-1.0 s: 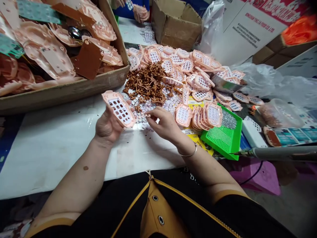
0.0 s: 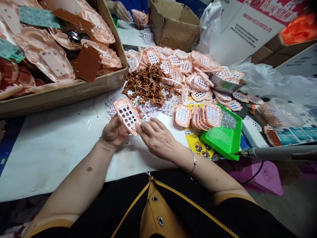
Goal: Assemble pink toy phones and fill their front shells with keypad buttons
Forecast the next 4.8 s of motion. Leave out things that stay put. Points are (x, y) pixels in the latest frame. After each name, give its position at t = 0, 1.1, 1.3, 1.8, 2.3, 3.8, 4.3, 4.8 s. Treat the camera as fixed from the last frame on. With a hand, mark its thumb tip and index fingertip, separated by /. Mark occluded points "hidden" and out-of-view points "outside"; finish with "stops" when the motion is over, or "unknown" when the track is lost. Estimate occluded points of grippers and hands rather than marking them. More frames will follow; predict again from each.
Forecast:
pink toy phone front shell: (128, 116) (106, 107) (103, 105) (109, 107) (132, 121) (183, 114) stops
white keypad button sheet: hidden (147, 121) (147, 121) (148, 126) (132, 120) (183, 114) stops
left hand: (122, 117)/(130, 102) (91, 103)/(104, 92) (89, 103)/(102, 92) (94, 106)/(108, 93) (126, 127)/(138, 105) (127, 115)/(140, 107) (127, 116)/(139, 107) (126, 111)/(138, 106)
right hand: (143, 134)/(136, 129) (152, 106)/(150, 104) (140, 124)/(141, 121) (151, 122)/(144, 120) (137, 117)/(138, 113) (181, 90)/(186, 89) unknown

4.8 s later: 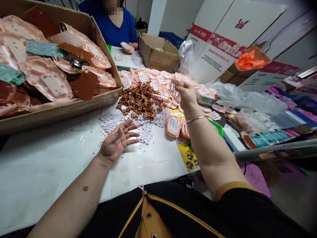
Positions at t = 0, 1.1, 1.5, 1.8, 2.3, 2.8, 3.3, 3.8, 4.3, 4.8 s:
pink toy phone front shell: hidden (120, 123) (102, 122) (111, 128) (118, 130) (120, 131) (121, 132) (112, 125) (116, 126) (115, 125)
left hand: (122, 127)/(133, 121) (133, 137)/(117, 109) (110, 126)/(105, 115) (89, 116)/(115, 116) (96, 122)/(125, 122) (98, 121)/(126, 122) (100, 119)/(128, 121) (93, 118)/(115, 113) (104, 124)/(120, 116) (105, 123)/(118, 115)

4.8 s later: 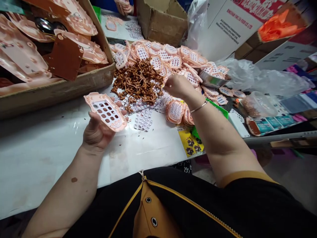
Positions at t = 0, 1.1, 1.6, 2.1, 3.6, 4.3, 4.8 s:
pink toy phone front shell: (106, 111) (116, 118) (121, 121) (115, 121) (122, 123) (173, 102) (177, 109)
white keypad button sheet: (144, 120) (145, 114) (139, 117) (128, 119) (121, 122) (172, 101) (177, 109)
left hand: (90, 109)/(110, 99) (106, 119)/(120, 100) (119, 127)/(127, 106) (101, 123)/(123, 106) (114, 126)/(132, 112) (116, 120)/(136, 110) (120, 118)/(135, 111)
right hand: (163, 91)/(164, 89) (154, 111)/(153, 114) (141, 117)/(136, 113) (130, 127)/(121, 111) (125, 149)/(121, 124) (170, 112)/(168, 103) (175, 83)/(178, 88)

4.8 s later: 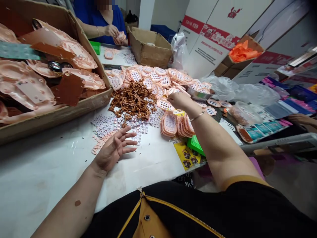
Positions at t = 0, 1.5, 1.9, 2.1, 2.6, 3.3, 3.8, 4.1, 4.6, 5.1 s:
pink toy phone front shell: hidden (107, 134) (115, 142) (104, 136) (95, 135) (110, 138) (107, 133) (108, 133) (116, 137) (118, 141)
white keypad button sheet: hidden hidden hidden hidden hidden hidden (135, 141) (137, 139) (137, 127) (118, 140)
left hand: (118, 137)/(131, 129) (94, 130)/(116, 123) (93, 124)/(122, 128) (94, 142)/(110, 121) (59, 125)/(97, 119) (83, 124)/(116, 126) (103, 134)/(112, 119) (102, 135)/(114, 121) (112, 139)/(121, 123) (112, 147)/(126, 131)
right hand: (167, 101)/(169, 104) (135, 138)/(133, 134) (121, 129)/(116, 126) (115, 128)/(117, 130) (126, 137)/(126, 140) (118, 156)/(116, 150) (135, 139)/(132, 133) (146, 127)/(144, 129) (143, 124)/(141, 123) (128, 146)/(117, 145)

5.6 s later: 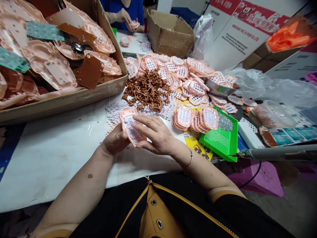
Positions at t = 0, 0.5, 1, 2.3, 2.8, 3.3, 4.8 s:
pink toy phone front shell: (132, 126) (133, 128) (131, 129) (185, 115) stops
pink toy phone front shell: hidden hidden hidden hidden (178, 72) (142, 102) (123, 122)
white keypad button sheet: (132, 126) (133, 127) (130, 129) (185, 115) stops
left hand: (128, 132)/(140, 119) (131, 136)/(141, 118) (125, 137)/(141, 119) (132, 122)/(143, 115) (135, 123)/(144, 116) (132, 126)/(133, 106) (110, 114)/(131, 112)
right hand: (135, 149)/(129, 126) (133, 138)/(128, 123) (127, 161)/(124, 130) (170, 80)/(173, 82) (185, 72)/(185, 74) (149, 100)/(152, 104) (134, 146)/(130, 140)

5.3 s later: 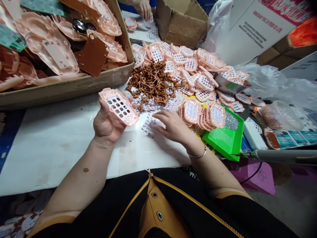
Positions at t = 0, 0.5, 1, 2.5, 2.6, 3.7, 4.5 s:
pink toy phone front shell: (119, 107) (124, 109) (132, 114) (137, 118) (137, 118) (190, 110) (190, 110)
pink toy phone front shell: hidden hidden hidden hidden hidden (188, 86) (114, 107)
white keypad button sheet: (150, 124) (157, 115) (157, 114) (137, 117) (137, 116) (190, 109) (190, 109)
left hand: (103, 97)/(123, 95) (110, 100)/(127, 97) (121, 106)/(136, 100) (127, 112)/(146, 105) (127, 111)/(147, 106) (129, 106)/(143, 105) (99, 111)/(114, 89)
right hand: (149, 129)/(148, 117) (166, 111)/(162, 116) (167, 110)/(164, 111) (140, 144)/(136, 127) (144, 140)/(138, 126) (182, 66)/(181, 64) (134, 111)/(133, 117)

